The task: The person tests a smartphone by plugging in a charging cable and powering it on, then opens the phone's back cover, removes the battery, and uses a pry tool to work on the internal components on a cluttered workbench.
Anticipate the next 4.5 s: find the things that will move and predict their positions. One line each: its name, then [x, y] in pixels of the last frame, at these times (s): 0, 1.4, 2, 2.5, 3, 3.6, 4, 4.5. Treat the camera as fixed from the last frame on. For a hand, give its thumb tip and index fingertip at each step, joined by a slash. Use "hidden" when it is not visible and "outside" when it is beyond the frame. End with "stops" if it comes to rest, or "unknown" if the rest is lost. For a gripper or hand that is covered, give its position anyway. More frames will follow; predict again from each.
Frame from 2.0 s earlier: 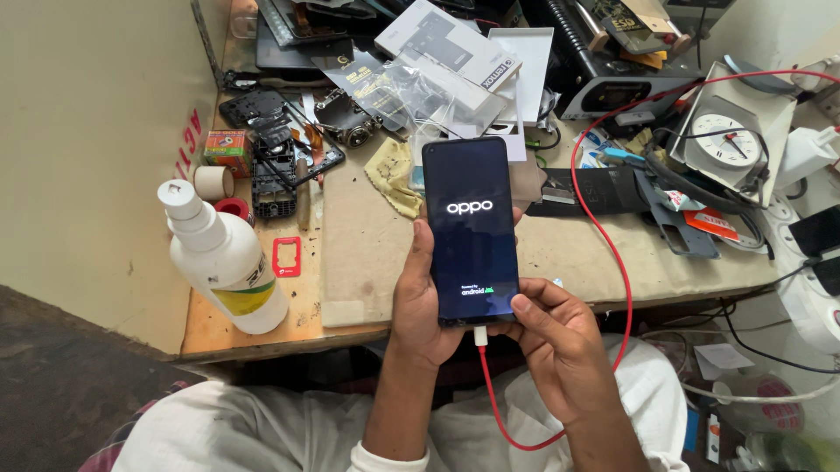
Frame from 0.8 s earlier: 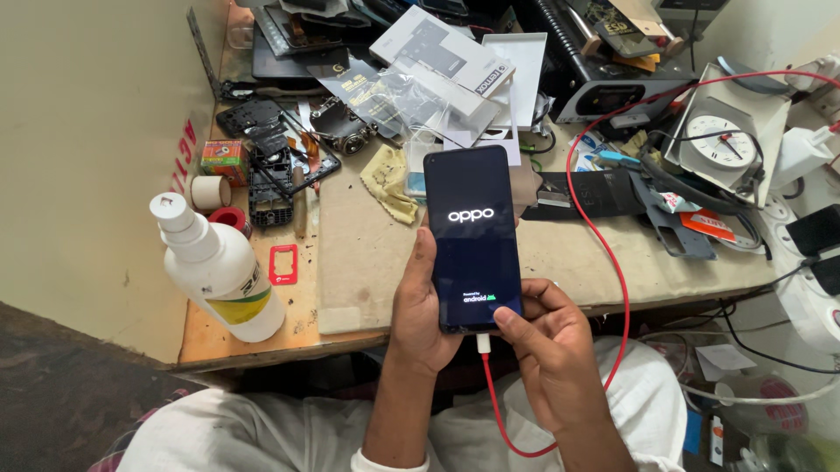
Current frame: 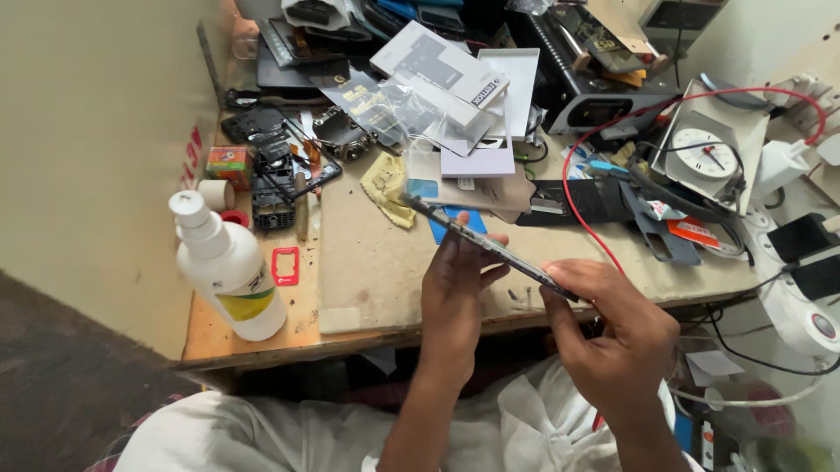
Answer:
Oppo smartphone: [491, 248] [489, 252] [433, 279] [429, 284] [429, 280] [421, 276] [436, 269] [438, 242]
red charging cable: [601, 244] [620, 266] [622, 279] [635, 299] [621, 203] stops
phone battery with yellow edges: hidden hidden [447, 287] [442, 292] [444, 290] [441, 283] [452, 269] hidden
left hand: [471, 245]/[472, 210] [473, 258]/[470, 218] [429, 261]/[454, 216] [430, 269]/[450, 225] [431, 264]/[453, 225] [395, 264]/[418, 215] [446, 299]/[468, 291] [498, 380]/[486, 315]
right hand: [554, 289]/[562, 267] [536, 317]/[540, 292] [508, 366]/[508, 332] [492, 360]/[494, 339] outside/[571, 442] [480, 353]/[493, 270] [497, 311]/[470, 258] [499, 259]/[476, 235]

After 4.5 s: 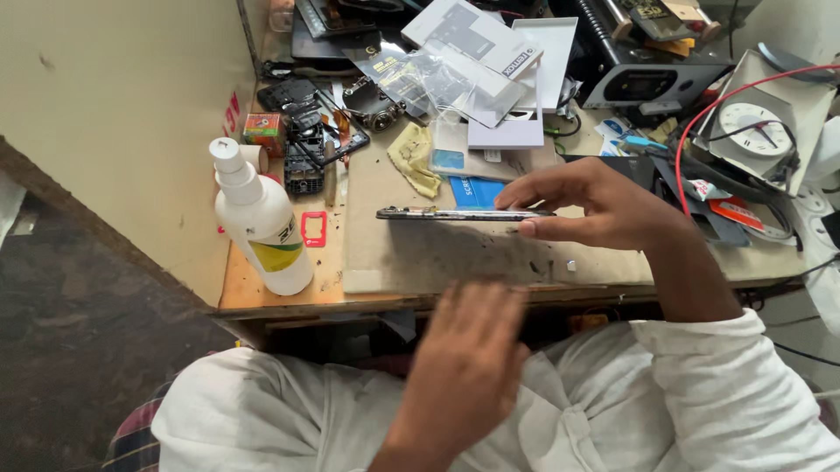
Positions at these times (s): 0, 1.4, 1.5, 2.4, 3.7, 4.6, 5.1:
Oppo smartphone: [466, 214] [464, 252] [463, 252] [464, 252] [448, 252] stops
phone battery with yellow edges: hidden [480, 250] [480, 250] [482, 253] [461, 252] [466, 252] [486, 238]
gold back cover with blue patch: [486, 160] [532, 152] [554, 149] stops
small metal pry tool: hidden hidden [571, 196] [505, 226] [571, 186] stops
left hand: [520, 351]/[511, 287] [471, 284]/[429, 233] [473, 286]/[430, 231] [471, 289]/[421, 219] [468, 287]/[416, 213] stops
right hand: [528, 232]/[505, 209] [567, 186]/[556, 172] [547, 212]/[533, 188] [495, 243]/[486, 220] [459, 248]/[448, 219] [494, 247]/[473, 232] [507, 228]/[485, 205]

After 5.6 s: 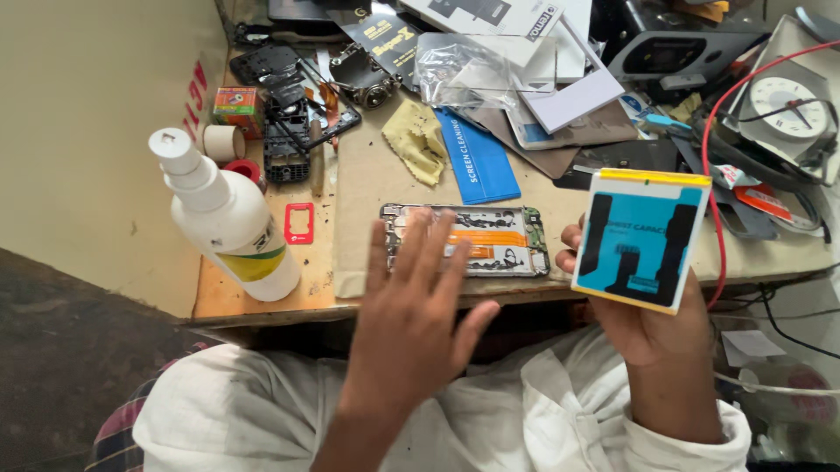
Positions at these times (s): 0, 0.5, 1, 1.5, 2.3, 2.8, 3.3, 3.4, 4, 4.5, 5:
Oppo smartphone: [465, 241] [465, 243] [459, 245] [465, 247] [456, 250] [456, 248] [444, 248] [438, 244] [437, 236] [448, 233] [458, 240]
phone battery with yellow edges: [639, 240] [600, 191] [612, 197] [612, 197] [612, 197] [612, 197] [612, 197] [612, 197] [612, 197] [612, 197] [589, 189]
left hand: [493, 304]/[458, 239] [447, 284]/[397, 199] [441, 287]/[399, 206] [443, 288]/[412, 223] [443, 292]/[418, 228] [444, 291]/[421, 231] [420, 307]/[415, 274] [423, 281]/[423, 255] [416, 274]/[399, 220] [421, 277]/[408, 223] [426, 277]/[406, 217]
right hand: [667, 231]/[612, 201] [601, 200]/[590, 177] [485, 325]/[467, 255] [506, 326]/[497, 257] [472, 352]/[457, 261] [456, 348]/[439, 258] [459, 349]/[451, 264] [439, 279]/[426, 250] [425, 316]/[434, 242] [414, 334]/[425, 245] [579, 213]/[595, 183]

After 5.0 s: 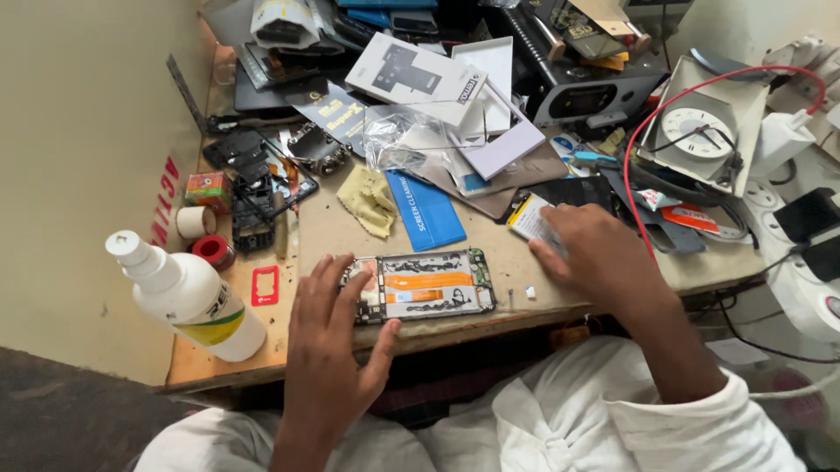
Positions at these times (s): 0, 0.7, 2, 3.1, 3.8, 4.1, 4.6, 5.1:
Oppo smartphone: [417, 286] [417, 286] [417, 286] [425, 305] [408, 318] [408, 303] [393, 302] [400, 301]
phone battery with yellow edges: [538, 223] [540, 307] [543, 353] [637, 277] [554, 237] stops
white plastic frame insert: [493, 134] [493, 134] [493, 134] [493, 134] [493, 134] [493, 134] [454, 152] [483, 128]
left hand: [393, 323]/[367, 269] [515, 312]/[501, 288] [539, 355]/[533, 335] [489, 339]/[470, 295] [463, 355]/[464, 348] [464, 339]/[461, 334] [444, 340]/[440, 336] [445, 339]/[444, 332]
right hand: [537, 245]/[549, 216] [595, 297]/[558, 291] [571, 343]/[529, 316] [658, 303]/[643, 274] [623, 169]/[633, 162] [579, 173]/[575, 145] [474, 191]/[479, 106] [495, 171]/[505, 156]

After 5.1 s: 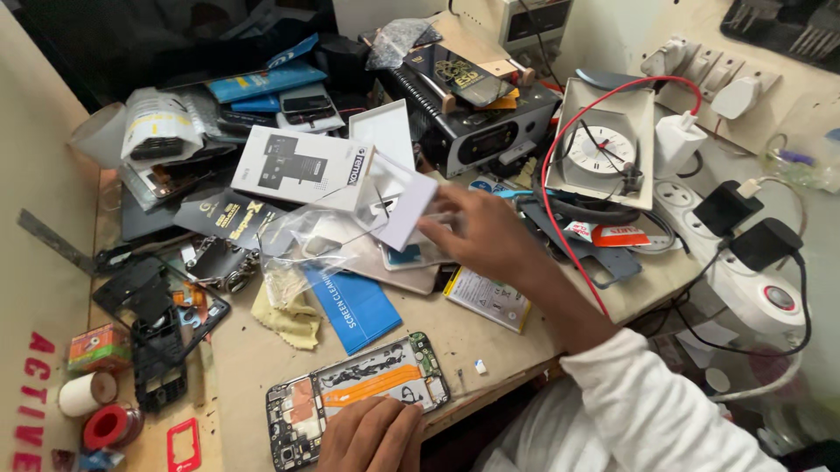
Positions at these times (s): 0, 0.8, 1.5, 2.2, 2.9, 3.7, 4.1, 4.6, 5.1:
white Remox battery box: [303, 168] [303, 168] [303, 168] [303, 168] [289, 175] [318, 154] [310, 158] [320, 186] [331, 197]
white plastic frame insert: [391, 201] [418, 162] [481, 34] [440, 213] [568, 153] [545, 149] [515, 157] [526, 200] [536, 197]
white cardboard box tray: [385, 138] [390, 151] [465, 52] [287, 300] [252, 298] stops
left hand: [416, 417]/[412, 411] [425, 413]/[421, 402] [430, 414]/[426, 400] [242, 300]/[270, 265] [305, 213]/[317, 132] [330, 196]/[318, 97] [325, 201]/[308, 99] [315, 219]/[342, 124] [320, 232]/[361, 137]
right hand: [422, 230]/[430, 209] [427, 165]/[446, 120] [517, 16]/outside [458, 198]/[456, 188] [620, 164]/[619, 136] [602, 168]/[599, 145] [570, 167]/[562, 155] [580, 174]/[570, 156] [596, 170]/[585, 147]

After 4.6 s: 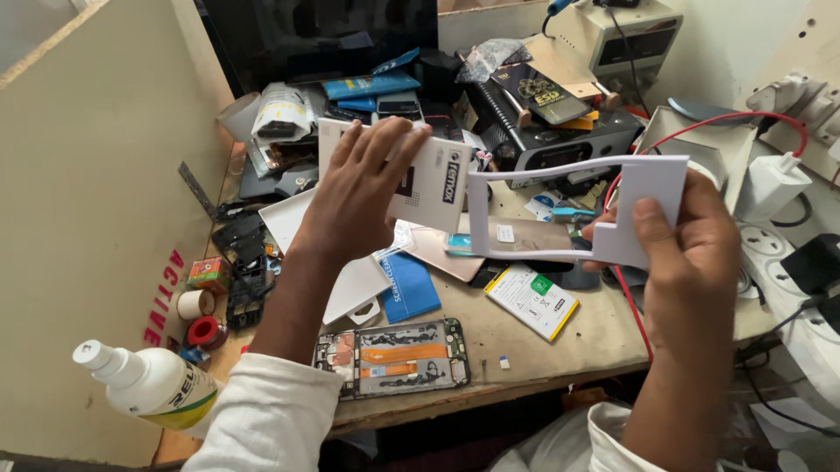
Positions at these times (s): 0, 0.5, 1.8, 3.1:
white Remox battery box: [396, 177] [404, 188] [410, 199] [498, 173]
white plastic frame insert: [577, 212] [590, 211] [582, 194] hidden
white cardboard box tray: [328, 260] [328, 260] [328, 260] [340, 246]
left hand: [388, 207]/[425, 126] [389, 218]/[439, 139] [413, 256]/[403, 145] [320, 244]/[312, 246]
right hand: [644, 199]/[638, 181] [663, 197]/[656, 174] [649, 199]/[694, 135] [544, 141]/[561, 112]

